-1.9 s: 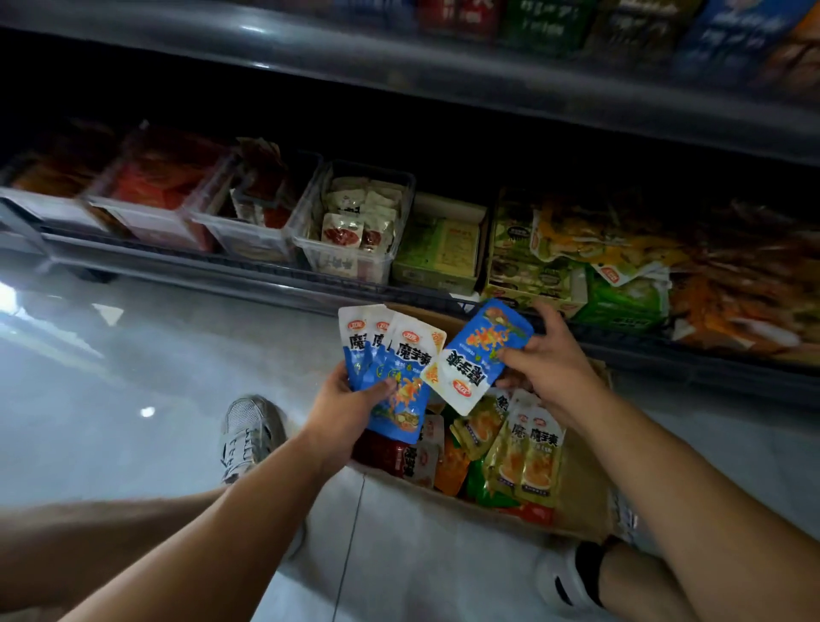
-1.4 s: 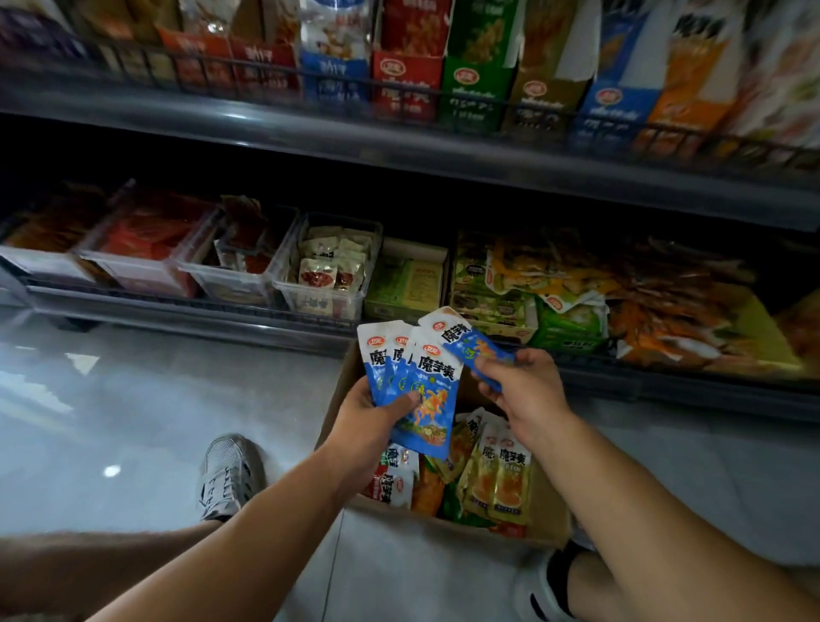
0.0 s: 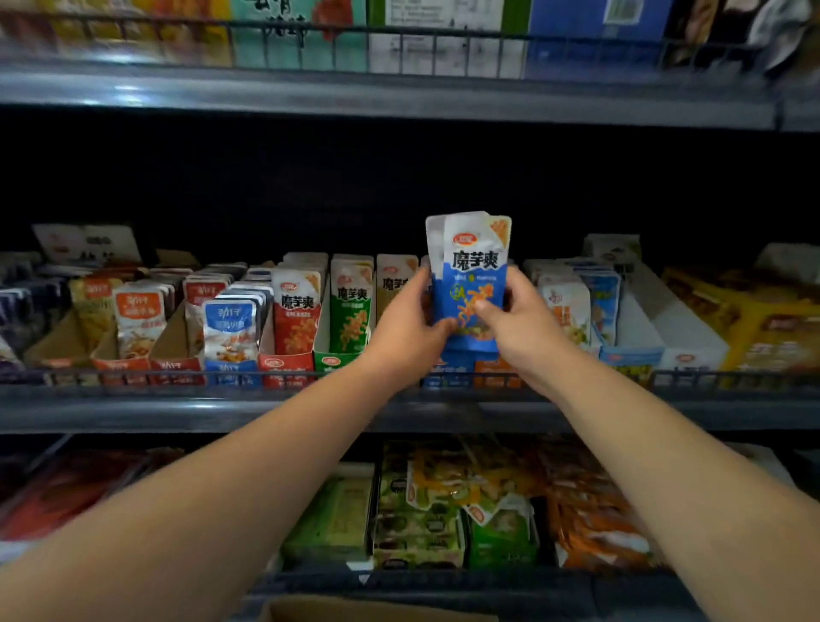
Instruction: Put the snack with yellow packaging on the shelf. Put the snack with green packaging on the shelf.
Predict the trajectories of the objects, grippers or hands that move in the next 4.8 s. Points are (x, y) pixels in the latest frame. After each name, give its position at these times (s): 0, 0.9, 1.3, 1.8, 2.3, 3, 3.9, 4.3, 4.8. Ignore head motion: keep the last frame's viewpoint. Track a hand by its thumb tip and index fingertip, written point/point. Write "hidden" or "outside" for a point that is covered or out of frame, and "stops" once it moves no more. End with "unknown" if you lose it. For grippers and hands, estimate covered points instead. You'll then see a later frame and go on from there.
bunch of blue snack packets: (469, 282) (452, 297) (442, 303) (446, 304) (451, 317) (446, 310) (432, 333) hidden hidden
left hand: (454, 320)/(451, 274) (425, 332)/(424, 274) (432, 341)/(418, 315) (433, 323)/(421, 279) (438, 342)/(409, 271) (438, 339)/(421, 331) (313, 503)/(311, 486) outside outside
right hand: (473, 299)/(471, 271) (463, 318)/(465, 290) (449, 316)/(473, 269) (452, 312)/(456, 286) (454, 314)/(463, 284) (443, 307)/(448, 258) (410, 511)/(410, 481) outside outside

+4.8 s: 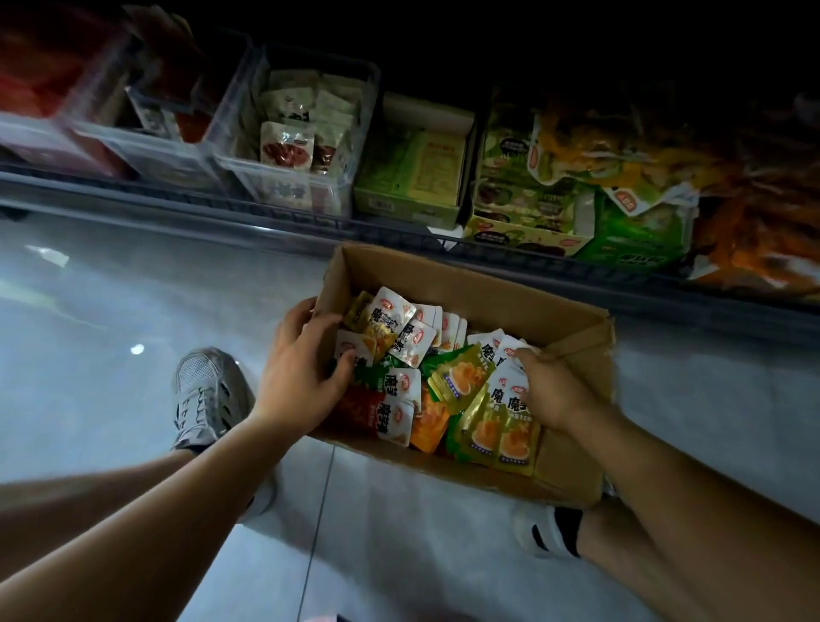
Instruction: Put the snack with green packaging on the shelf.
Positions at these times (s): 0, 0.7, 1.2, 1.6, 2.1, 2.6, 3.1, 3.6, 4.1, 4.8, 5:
bunch of yellow snack packets: (516, 426) (455, 405) (393, 362) (391, 362) (399, 349) (390, 358) (390, 357) (397, 359) (392, 356) (393, 354) (400, 352)
yellow snack packet: (487, 419) (487, 419) (487, 414) (482, 412) (447, 379) (399, 361) (396, 358) hidden hidden hidden hidden
yellow snack packet: hidden hidden hidden hidden (484, 418) (480, 412) (482, 390) (406, 362) (399, 360) (399, 354) hidden
yellow snack packet: hidden hidden hidden hidden hidden hidden hidden (500, 398) (498, 390) (490, 373) (447, 359)
left hand: (353, 355)/(342, 316) (442, 387)/(432, 338) (379, 355)/(382, 342) (376, 355)/(380, 340) (424, 378)/(398, 340) (395, 370)/(394, 350) (390, 365)/(386, 342) (405, 373)/(393, 347) (397, 374)/(386, 347) (400, 367)/(385, 340) (408, 369)/(398, 344)
right hand: (524, 390)/(515, 346) (477, 342)/(467, 347) (495, 404)/(505, 355) (502, 376)/(492, 366) (472, 321)/(459, 320) (493, 393)/(499, 356) (482, 331)/(475, 333) (480, 317)/(475, 298) (498, 388)/(517, 333) (490, 319)/(495, 319) (466, 325)/(474, 303)

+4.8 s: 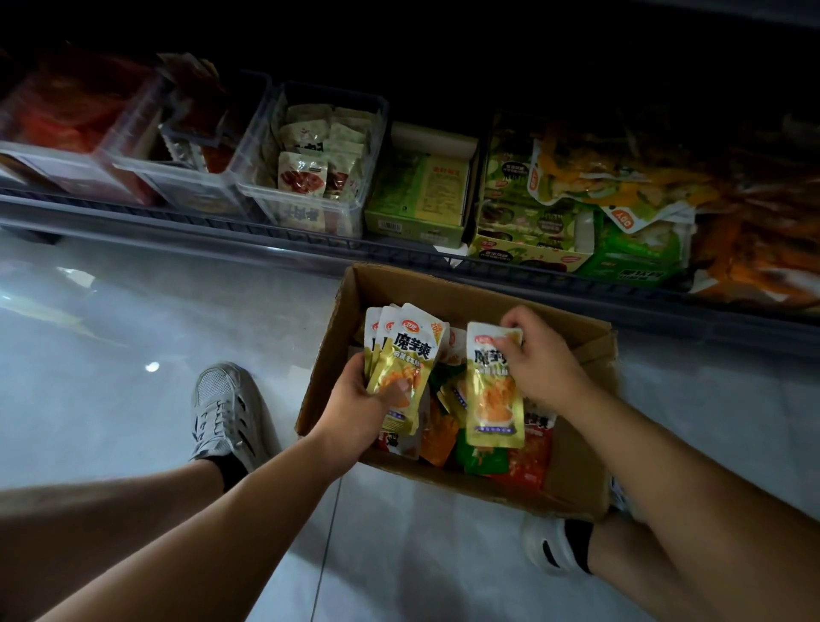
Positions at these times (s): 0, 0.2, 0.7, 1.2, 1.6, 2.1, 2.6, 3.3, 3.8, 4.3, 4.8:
bunch of yellow snack packets: (401, 367) (408, 363) (390, 356) (391, 360) (393, 358) (404, 356) (399, 358) (401, 359) (417, 360) (405, 358) (404, 356)
yellow snack packet: (495, 385) (453, 371) (400, 356) (403, 359) (402, 358) hidden hidden hidden hidden hidden hidden
yellow snack packet: (472, 386) (473, 385) (475, 384) (467, 390) (481, 375) (427, 356) (418, 359) (420, 359) hidden hidden hidden
yellow snack packet: hidden hidden hidden hidden hidden (472, 389) (472, 389) (492, 378) (451, 356) (429, 355) (429, 355)
left hand: (408, 379)/(394, 353) (416, 381)/(406, 357) (394, 379)/(376, 352) (394, 380)/(379, 356) (397, 376)/(382, 351) (395, 377)/(382, 352) (385, 380)/(373, 357) (394, 378)/(377, 353) (404, 388)/(392, 360) (387, 383)/(374, 358) (388, 383)/(375, 357)
right hand: (495, 333)/(499, 333) (471, 339)/(479, 317) (500, 372)/(506, 356) (487, 373)/(495, 361) (495, 324)/(494, 318) (473, 307)/(474, 300) (485, 389)/(501, 354) (525, 342)/(515, 346) (468, 335)/(474, 310) (493, 384)/(502, 360) (493, 380)/(498, 353)

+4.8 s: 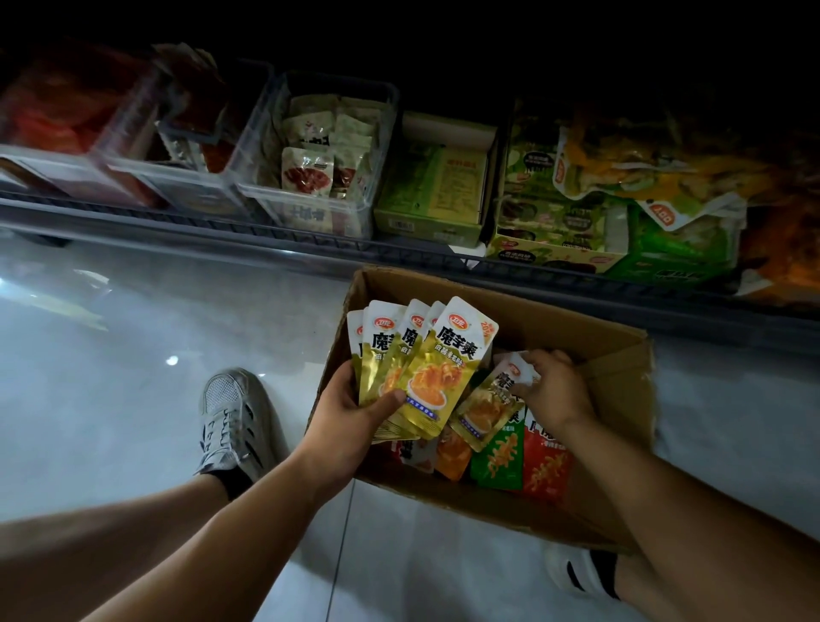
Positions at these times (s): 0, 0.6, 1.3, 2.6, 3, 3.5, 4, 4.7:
bunch of yellow snack packets: (418, 368) (413, 362) (481, 340) hidden hidden hidden hidden outside
yellow snack packet: (495, 400) (524, 392) (509, 334) hidden hidden hidden hidden hidden
left hand: (401, 398)/(386, 369) (400, 394)/(386, 365) (464, 399)/(447, 345) unknown
right hand: (513, 389)/(519, 359) (546, 330)/(540, 335) (507, 337)/(507, 315) unknown

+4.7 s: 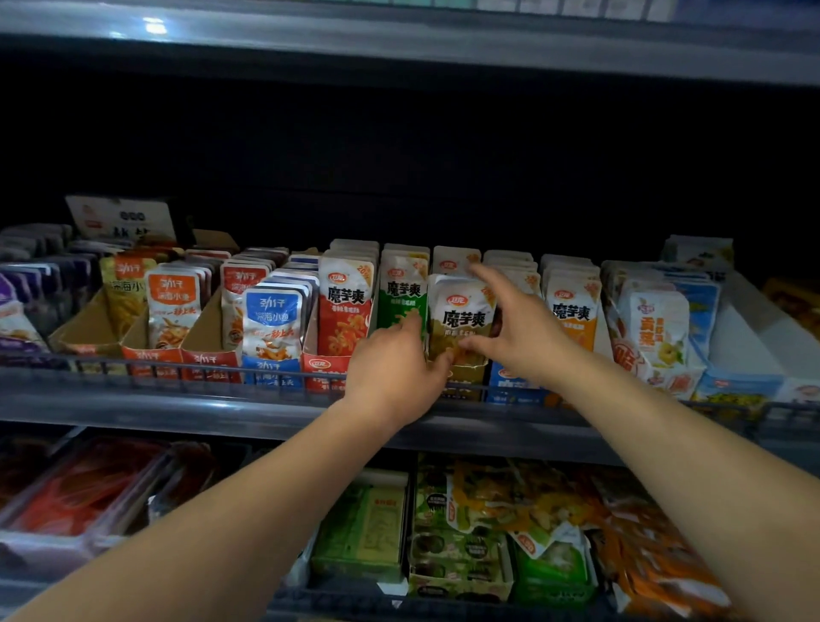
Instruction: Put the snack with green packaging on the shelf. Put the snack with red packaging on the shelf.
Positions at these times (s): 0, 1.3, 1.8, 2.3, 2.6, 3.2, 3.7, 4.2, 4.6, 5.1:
bunch of yellow snack packets: (460, 327) (453, 305) (452, 305) (454, 307) (454, 307) hidden hidden hidden hidden hidden
left hand: (450, 346)/(420, 311) (444, 345)/(414, 303) (446, 345)/(415, 303) (412, 374)/(401, 347) (317, 585)/(314, 583) outside outside outside outside outside
right hand: (457, 342)/(468, 256) (449, 297)/(461, 233) (456, 295)/(468, 235) (479, 408)/(479, 378) outside/(415, 600) outside outside outside outside outside

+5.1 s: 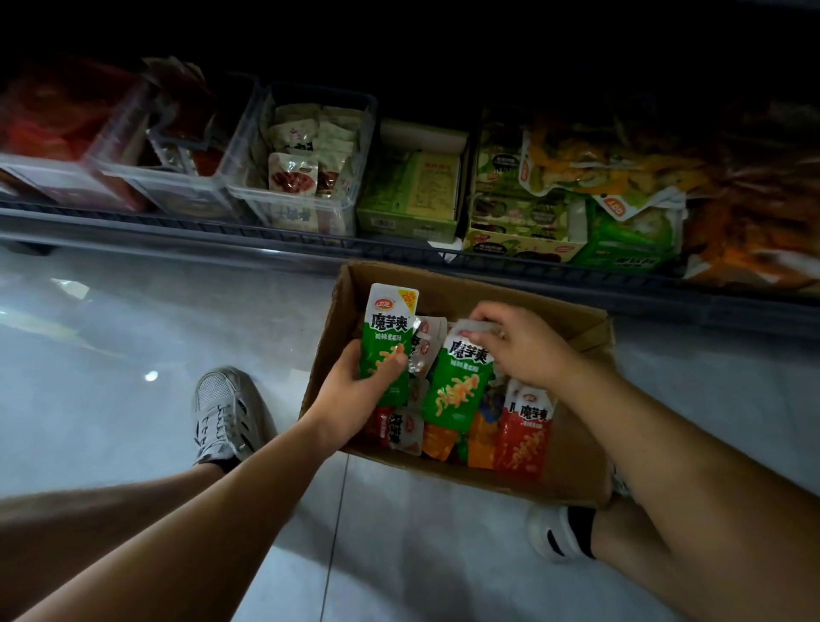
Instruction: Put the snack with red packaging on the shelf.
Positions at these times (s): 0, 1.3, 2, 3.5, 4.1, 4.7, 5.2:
bunch of green snack packets: (387, 344) (380, 354) (384, 357) (308, 331) (302, 333) (317, 330) (375, 341)
green snack packet: (460, 376) (387, 363) (388, 369) hidden hidden hidden hidden
green snack packet: hidden (464, 379) (470, 359) (322, 336) (319, 337) (332, 333) hidden
green snack packet: (396, 392) (396, 392) (396, 392) (396, 392) (391, 387) (453, 351) (436, 372)
left hand: (402, 353)/(391, 339) (381, 369)/(376, 352) (385, 360)/(384, 344) (312, 350)/(306, 325) (312, 352)/(301, 326) (325, 347)/(314, 322) (382, 365)/(377, 336)
right hand: (467, 333)/(465, 336) (464, 384)/(477, 346) (474, 331)/(480, 294) (427, 366)/(437, 358) (395, 388)/(407, 374) (477, 345)/(475, 324) (435, 316)/(435, 313)

